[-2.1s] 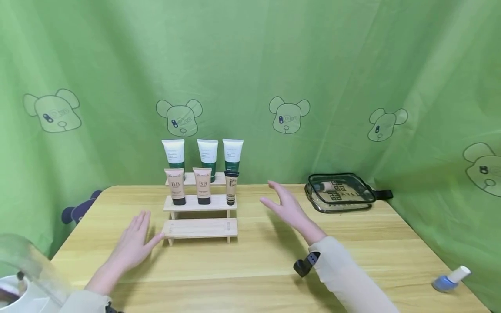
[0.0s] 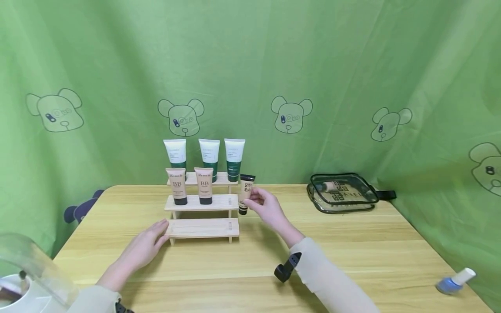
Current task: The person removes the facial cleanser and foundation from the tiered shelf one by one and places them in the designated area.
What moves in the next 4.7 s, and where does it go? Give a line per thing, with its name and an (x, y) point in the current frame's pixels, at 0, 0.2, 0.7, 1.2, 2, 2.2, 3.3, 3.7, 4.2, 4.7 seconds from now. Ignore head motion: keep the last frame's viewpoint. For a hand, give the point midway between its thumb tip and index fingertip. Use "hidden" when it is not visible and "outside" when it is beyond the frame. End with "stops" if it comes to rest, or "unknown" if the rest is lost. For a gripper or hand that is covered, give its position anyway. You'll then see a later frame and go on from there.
slim beige and black foundation tube: (245, 194) (254, 201) (262, 216) (260, 224) stops
right hand: (258, 197) (267, 203) (275, 218) (275, 223) (274, 221) (274, 221) (242, 188) (224, 184) stops

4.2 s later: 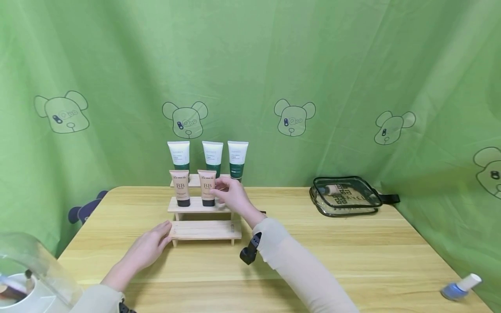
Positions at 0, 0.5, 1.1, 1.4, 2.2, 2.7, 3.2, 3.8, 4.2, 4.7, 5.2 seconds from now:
pink BB cream tube with black cap: (207, 188) (211, 190) (240, 195) (260, 206) (288, 225) (288, 228) stops
right hand: (224, 187) (226, 188) (255, 195) (274, 204) (302, 220) (302, 222) (304, 223) (306, 222) (300, 204) (257, 191) (217, 192)

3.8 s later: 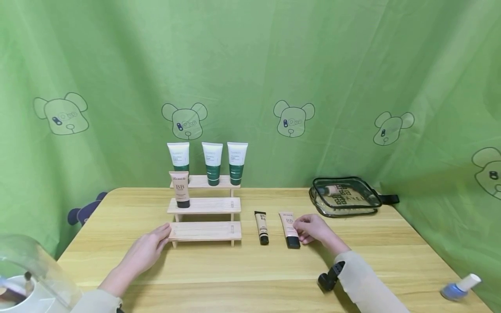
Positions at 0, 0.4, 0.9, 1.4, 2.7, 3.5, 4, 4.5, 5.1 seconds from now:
pink BB cream tube with black cap: (181, 190) (181, 190) (181, 190) (181, 190) (182, 190) (224, 195) (273, 203) (306, 215) (319, 231)
right hand: (306, 222) (300, 204) (257, 192) (217, 193) (197, 193) (238, 197) (286, 206) (320, 215) (332, 228)

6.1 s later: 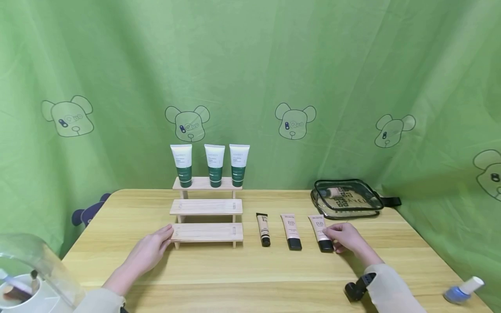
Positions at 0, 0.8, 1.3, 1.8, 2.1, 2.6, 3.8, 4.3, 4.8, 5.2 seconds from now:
white and green facial cleanser tube: (239, 165) (239, 165) (239, 165) (239, 165) (239, 165) (239, 166) (253, 187) (266, 227) (267, 271) (272, 286)
right hand: (335, 231) (333, 214) (302, 181) (270, 163) (257, 162) (254, 162) (268, 184) (281, 223) (282, 263) (285, 276)

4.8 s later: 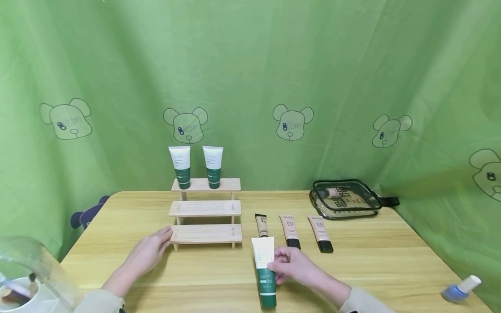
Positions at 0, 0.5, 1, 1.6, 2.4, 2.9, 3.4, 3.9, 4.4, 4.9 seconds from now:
white and green facial cleanser tube: (265, 271) (271, 287) stops
right hand: (280, 263) (283, 276) (286, 280) (289, 280) (280, 235) (254, 189) (238, 164) (234, 153) (232, 152) (236, 153)

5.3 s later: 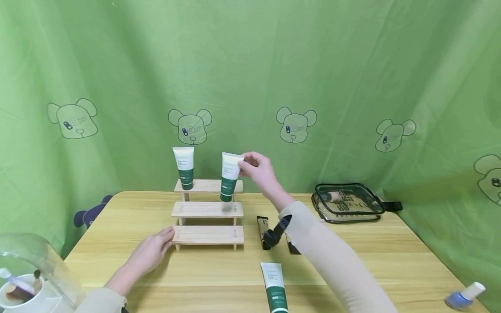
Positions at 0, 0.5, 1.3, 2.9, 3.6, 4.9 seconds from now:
white and green facial cleanser tube: (230, 177) (256, 208) (298, 274) (307, 291) stops
right hand: (251, 161) (279, 188) (314, 245) (318, 265) (319, 253) (248, 190)

